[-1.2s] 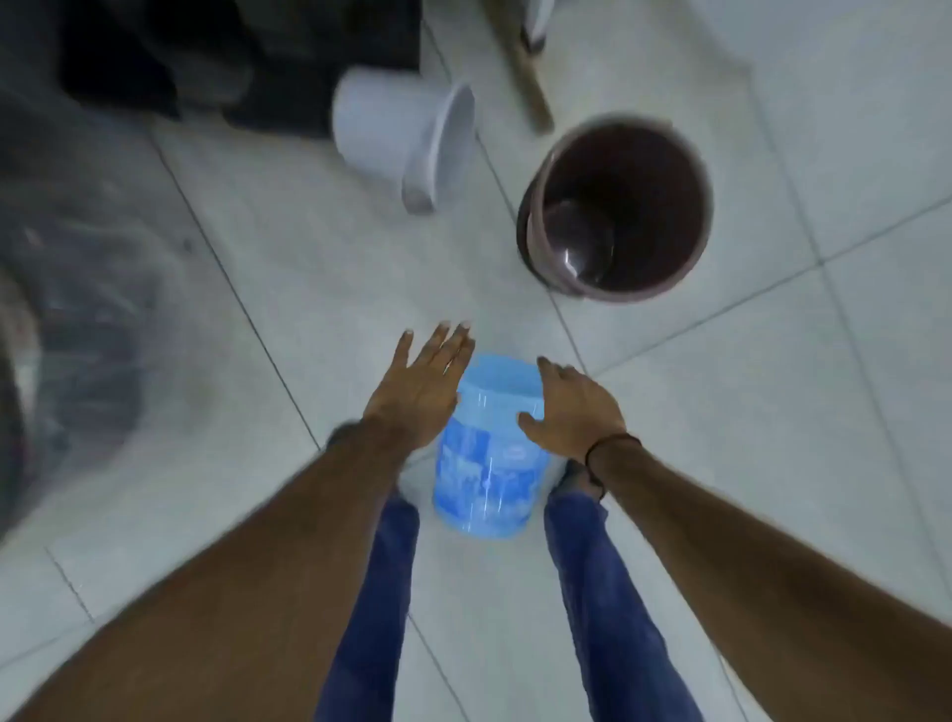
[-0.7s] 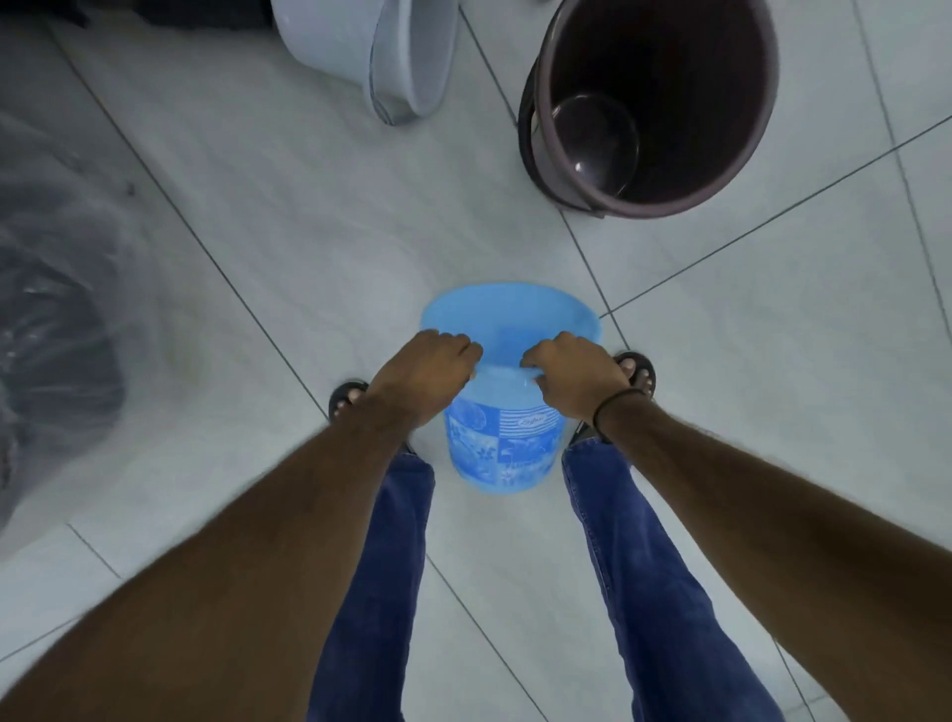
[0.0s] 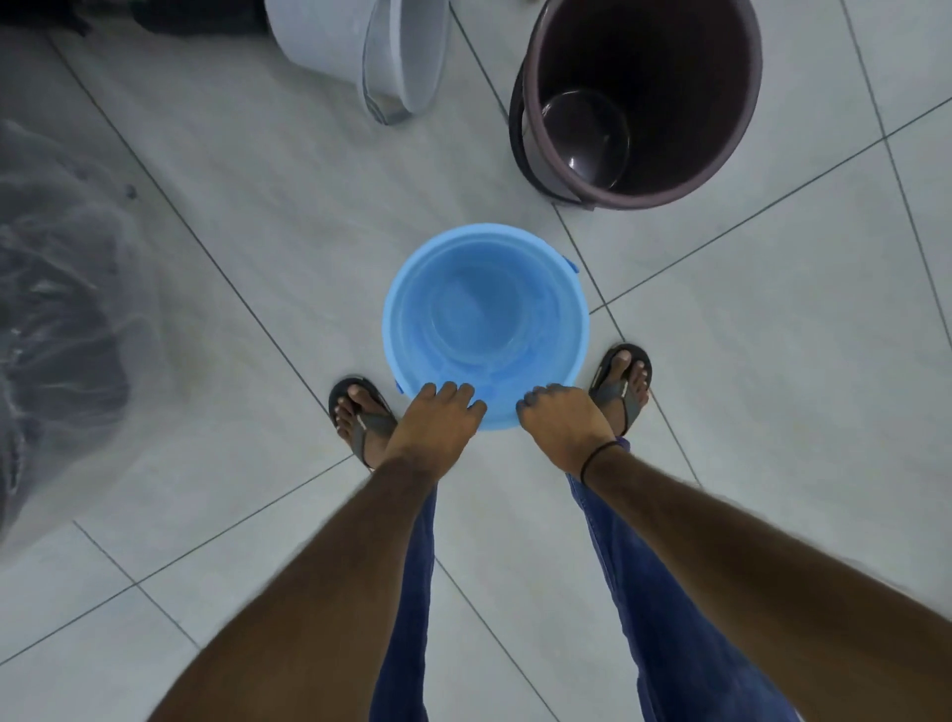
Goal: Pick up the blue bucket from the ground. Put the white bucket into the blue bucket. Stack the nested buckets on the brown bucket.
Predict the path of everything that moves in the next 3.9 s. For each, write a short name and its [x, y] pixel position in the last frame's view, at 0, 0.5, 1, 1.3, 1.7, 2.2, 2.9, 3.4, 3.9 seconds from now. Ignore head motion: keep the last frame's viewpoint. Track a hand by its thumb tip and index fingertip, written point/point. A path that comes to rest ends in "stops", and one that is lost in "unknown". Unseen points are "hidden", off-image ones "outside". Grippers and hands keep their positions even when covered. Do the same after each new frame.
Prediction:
blue bucket: [485, 323] [505, 350] stops
white bucket: [364, 45] [364, 45] [367, 6] [363, 15] [372, 88] [345, 134] [299, 99] [459, 251] [484, 330]
left hand: [455, 427]/[464, 409] [434, 260]/[455, 234] outside [349, 1]/outside [291, 113]/[312, 105] [324, 224]/[321, 171] [258, 229]/[292, 213] [376, 466]/[410, 416] [445, 439]/[458, 412]
right hand: [550, 414]/[536, 415] [514, 303]/[522, 269] [387, 88]/[417, 83] [374, 70]/[375, 68] [370, 135]/[361, 133] [398, 216]/[373, 157] [420, 167]/[408, 190] [614, 372]/[600, 384] [554, 399]/[545, 400]

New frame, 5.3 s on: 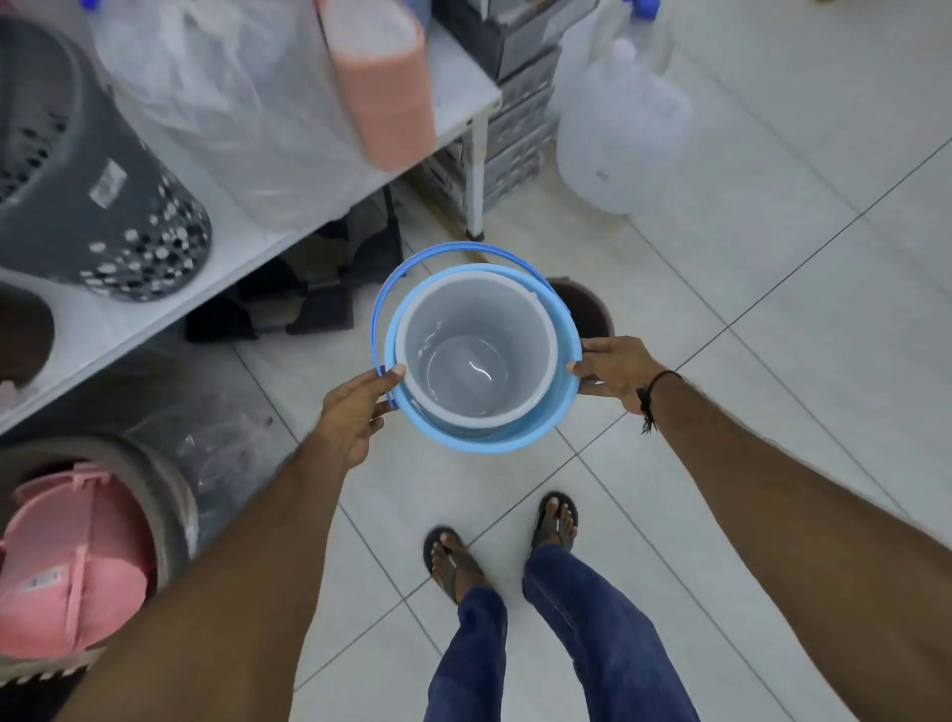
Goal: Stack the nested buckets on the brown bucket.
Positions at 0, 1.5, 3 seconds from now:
blue bucket: [480, 362] [529, 357] outside
white bucket: [474, 348] [535, 329] outside
brown bucket: [586, 310] [586, 310] outside
left hand: [412, 363]/[406, 366] [493, 345]/[485, 358] outside
right hand: [575, 369]/[571, 352] [596, 311]/[604, 322] outside

